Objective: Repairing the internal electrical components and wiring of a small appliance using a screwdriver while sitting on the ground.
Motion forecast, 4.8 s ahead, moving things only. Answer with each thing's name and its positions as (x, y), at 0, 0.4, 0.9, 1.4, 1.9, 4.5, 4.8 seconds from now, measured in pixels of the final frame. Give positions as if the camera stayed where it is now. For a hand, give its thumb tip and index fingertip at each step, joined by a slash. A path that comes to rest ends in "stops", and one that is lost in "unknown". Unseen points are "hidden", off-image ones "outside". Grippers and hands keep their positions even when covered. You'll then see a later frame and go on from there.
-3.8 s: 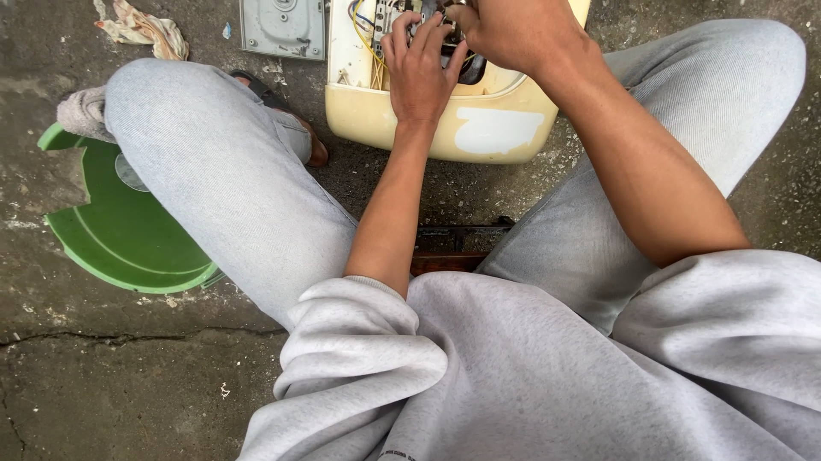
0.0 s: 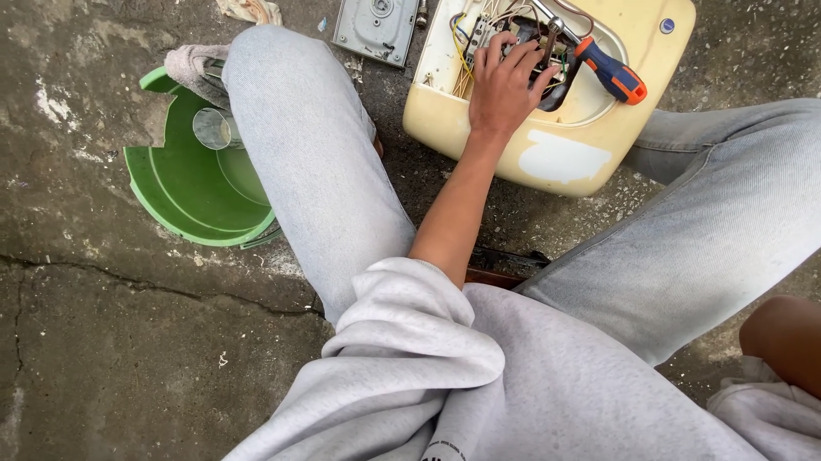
right hand: (819, 19)/(806, 69) outside/(787, 37) (540, 44)/(567, 26) (561, 47)/(557, 40) (558, 47)/(553, 44) unknown

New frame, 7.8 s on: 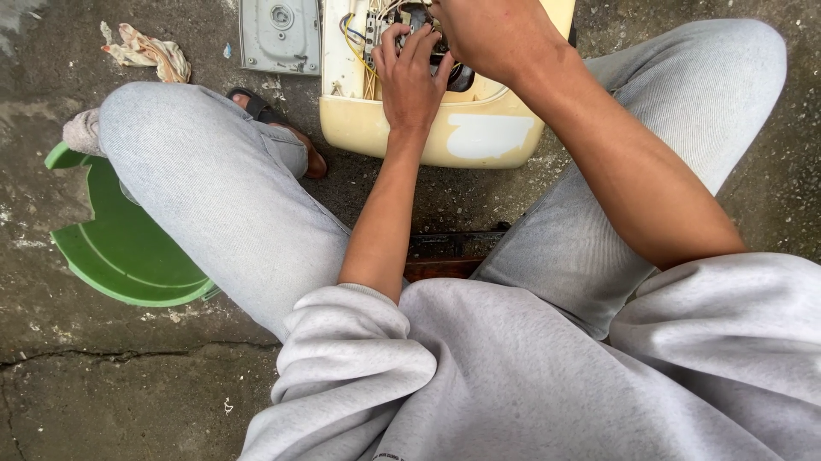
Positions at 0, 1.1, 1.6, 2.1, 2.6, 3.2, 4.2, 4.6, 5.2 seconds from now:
left hand: (452, 53)/(436, 37) (470, 40)/outside (460, 91)/(437, 45) (459, 93)/(434, 48) (454, 100)/(430, 47) (453, 64)/(436, 56) (425, 63)/(422, 46) (429, 58)/(426, 49) (424, 58)/(423, 57)

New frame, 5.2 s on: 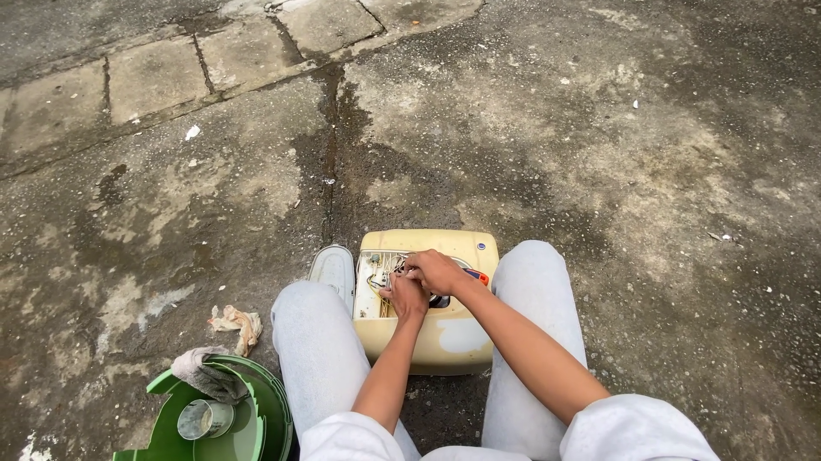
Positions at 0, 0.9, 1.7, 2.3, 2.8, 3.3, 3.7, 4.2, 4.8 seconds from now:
right hand: (407, 276)/(406, 277) (413, 272)/(417, 272) (409, 272)/(412, 271) (411, 274)/(407, 276) (411, 275)/(405, 277) (410, 276)/(406, 277) (415, 270)/(411, 269) (418, 265)/(417, 266) (422, 259)/(423, 260)

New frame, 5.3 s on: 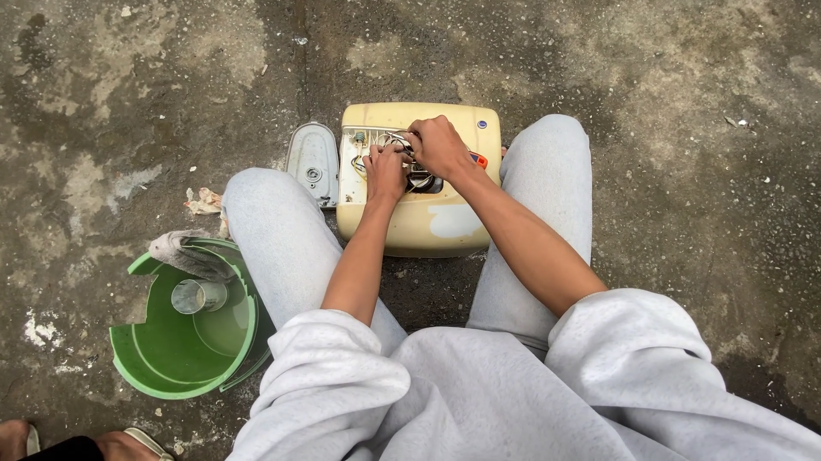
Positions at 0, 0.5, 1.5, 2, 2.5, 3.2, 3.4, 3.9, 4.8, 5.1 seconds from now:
right hand: (410, 137)/(409, 138) (405, 142)/(406, 141) (399, 146)/(404, 144) (397, 144)/(401, 142) (397, 141)/(400, 139) (394, 143)/(397, 142) stops

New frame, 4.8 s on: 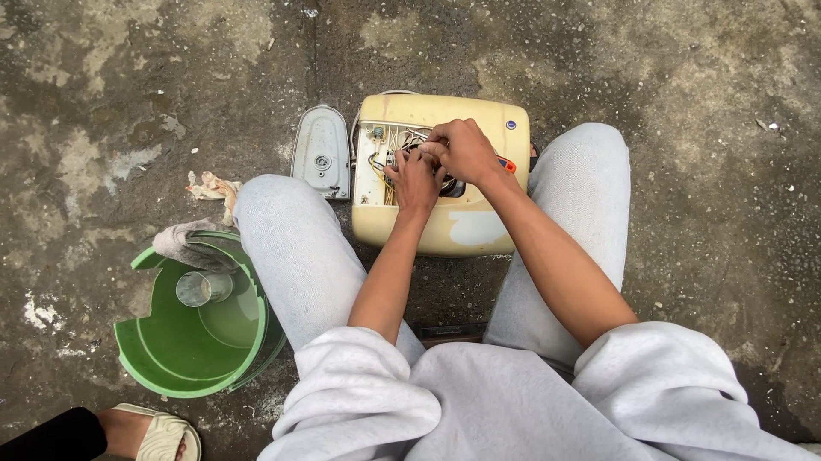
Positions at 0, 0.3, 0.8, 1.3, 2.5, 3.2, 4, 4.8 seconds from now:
right hand: (425, 147)/(426, 148) (424, 153)/(424, 152) (429, 150)/(427, 150) (433, 147)/(430, 148) (440, 140)/(441, 143) (429, 147)/(435, 151) (425, 151)/(430, 150) (423, 153)/(427, 150)

